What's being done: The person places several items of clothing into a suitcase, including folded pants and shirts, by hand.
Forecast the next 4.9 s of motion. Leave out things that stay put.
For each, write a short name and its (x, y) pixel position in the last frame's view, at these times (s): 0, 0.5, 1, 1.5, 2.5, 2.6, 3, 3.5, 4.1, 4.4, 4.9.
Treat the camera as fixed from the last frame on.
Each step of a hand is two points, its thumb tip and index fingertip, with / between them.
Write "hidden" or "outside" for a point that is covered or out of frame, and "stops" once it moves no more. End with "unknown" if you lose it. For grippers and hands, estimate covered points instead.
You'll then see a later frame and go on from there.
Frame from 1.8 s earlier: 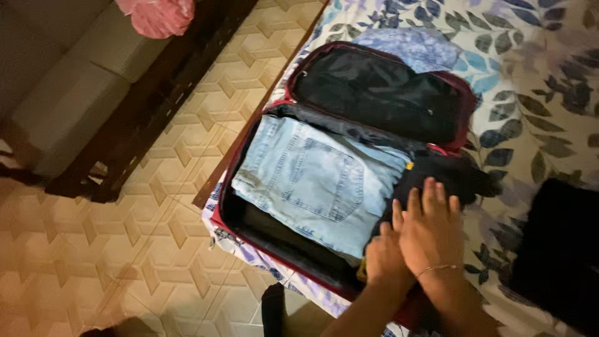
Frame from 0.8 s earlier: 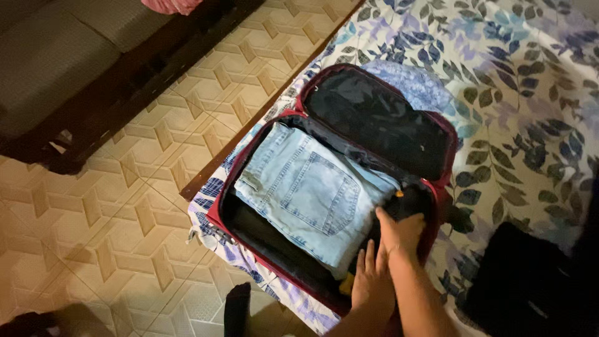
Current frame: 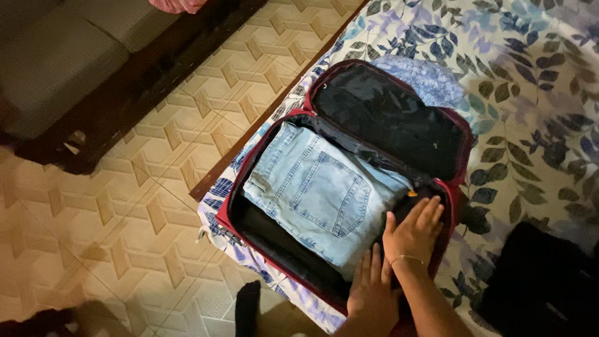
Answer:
red suitcase: (344, 192) (344, 192) (344, 192) (344, 194) (358, 196) (360, 196) (369, 189) (359, 189) (361, 190) (365, 192) (369, 199)
rolled black garment with yellow trim: (402, 243) (404, 244) (410, 238) (433, 234) stops
left hand: (399, 288)/(385, 253) (390, 292)/(381, 256) (355, 306)/(347, 268) (314, 288)/(315, 287) (353, 296)/(348, 265) (296, 237)/(274, 209) (262, 214)/(251, 207) (261, 219)/(249, 205) (260, 213)/(250, 199) (260, 213)/(248, 200) (263, 218)/(252, 204)
right hand: (386, 211)/(425, 195) (384, 211)/(424, 198) (377, 240)/(420, 230) (386, 286)/(434, 271) (456, 267)/(473, 262) (459, 266)/(471, 259) (473, 253)/(480, 247) (456, 247)/(465, 237) (455, 244)/(464, 234) (460, 244)/(472, 245) (468, 243)/(480, 244)

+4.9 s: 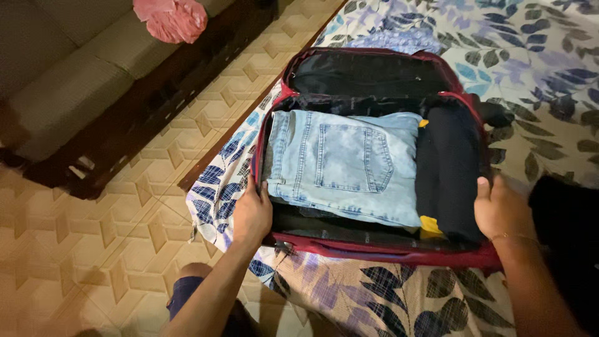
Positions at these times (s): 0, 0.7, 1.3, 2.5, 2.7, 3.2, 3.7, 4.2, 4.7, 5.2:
red suitcase: (372, 159) (366, 159) (364, 155) (334, 145) stops
mustard orange shirt: hidden hidden hidden outside outside outside outside outside outside (596, 316)
left hand: (265, 184)/(251, 175) (265, 185)/(249, 177) (265, 184)/(251, 176) outside outside outside outside outside outside/(505, 332) (501, 313)/(505, 309)
right hand: (482, 177)/(493, 180) (475, 177)/(484, 174) (475, 176)/(484, 172) outside outside outside outside outside outside outside

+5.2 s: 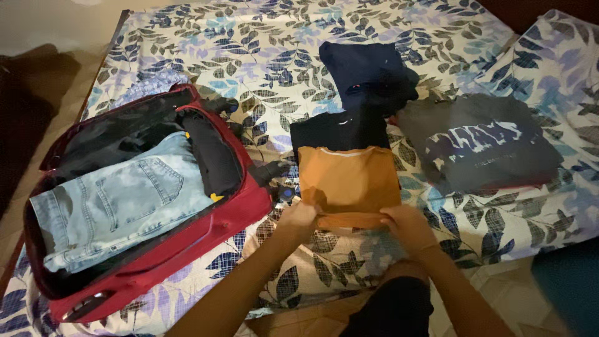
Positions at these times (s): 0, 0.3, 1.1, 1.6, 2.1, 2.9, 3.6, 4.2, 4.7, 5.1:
mustard orange shirt: (349, 185) (349, 188) (350, 189) (351, 188) (351, 197) (349, 204) (347, 199) (345, 184) (216, 142) (209, 155)
left hand: (311, 223)/(313, 219) (328, 218)/(327, 208) (323, 219)/(320, 214) (329, 225)/(330, 212) (328, 214)/(324, 210) (330, 214)/(326, 205) (344, 211)/(339, 190) (334, 200)/(330, 167) (214, 154)/(176, 130) (225, 179)/(198, 157)
right hand: (383, 221)/(384, 213) (382, 225)/(379, 212) (380, 216)/(380, 211) (372, 229)/(375, 215) (375, 210)/(376, 207) (367, 210)/(367, 204) (359, 211)/(358, 192) (354, 174)/(365, 154) (191, 153)/(202, 112) (191, 166)/(191, 153)

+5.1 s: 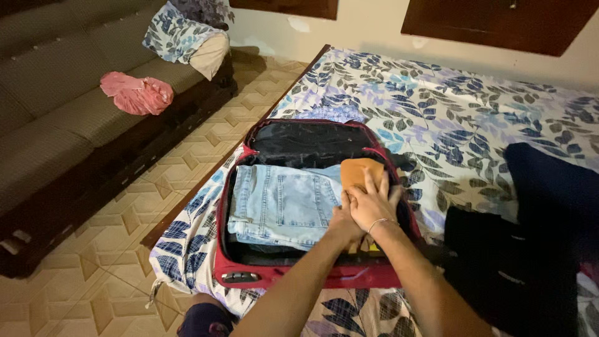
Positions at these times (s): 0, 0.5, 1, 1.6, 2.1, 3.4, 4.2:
mustard orange shirt: (363, 195) (352, 194) (355, 199) (358, 203) (351, 200) (356, 200) (382, 220)
gray T-shirt with large lettering: (590, 304) (590, 304) (590, 304) (590, 304) (590, 304) (590, 304) outside
left hand: (372, 225)/(355, 192) (372, 231)/(362, 219) (378, 236)/(345, 204) (364, 245)/(358, 223) (364, 254)/(346, 245) (323, 233)/(320, 219) (321, 215)/(312, 207)
right hand: (353, 201)/(355, 188) (326, 203)/(349, 168) (343, 186)/(358, 172) (341, 176)/(346, 174) (334, 221)/(362, 198) (341, 224)/(362, 199) outside

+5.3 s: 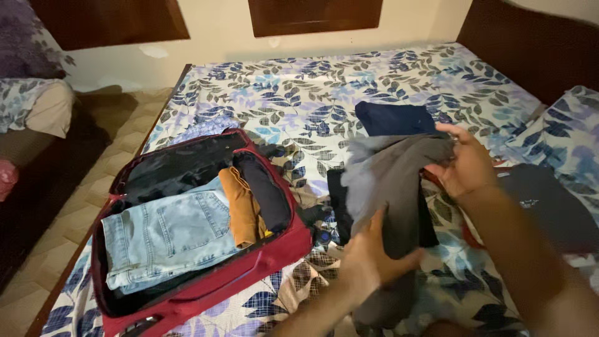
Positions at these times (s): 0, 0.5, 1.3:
gray T-shirt with large lettering: (393, 201) (423, 198) (398, 256)
left hand: (420, 261)/(374, 209) (352, 201)/(353, 194) (341, 303)/(340, 281)
right hand: (449, 139)/(441, 124) (474, 139)/(470, 135) (474, 327)/(464, 308)

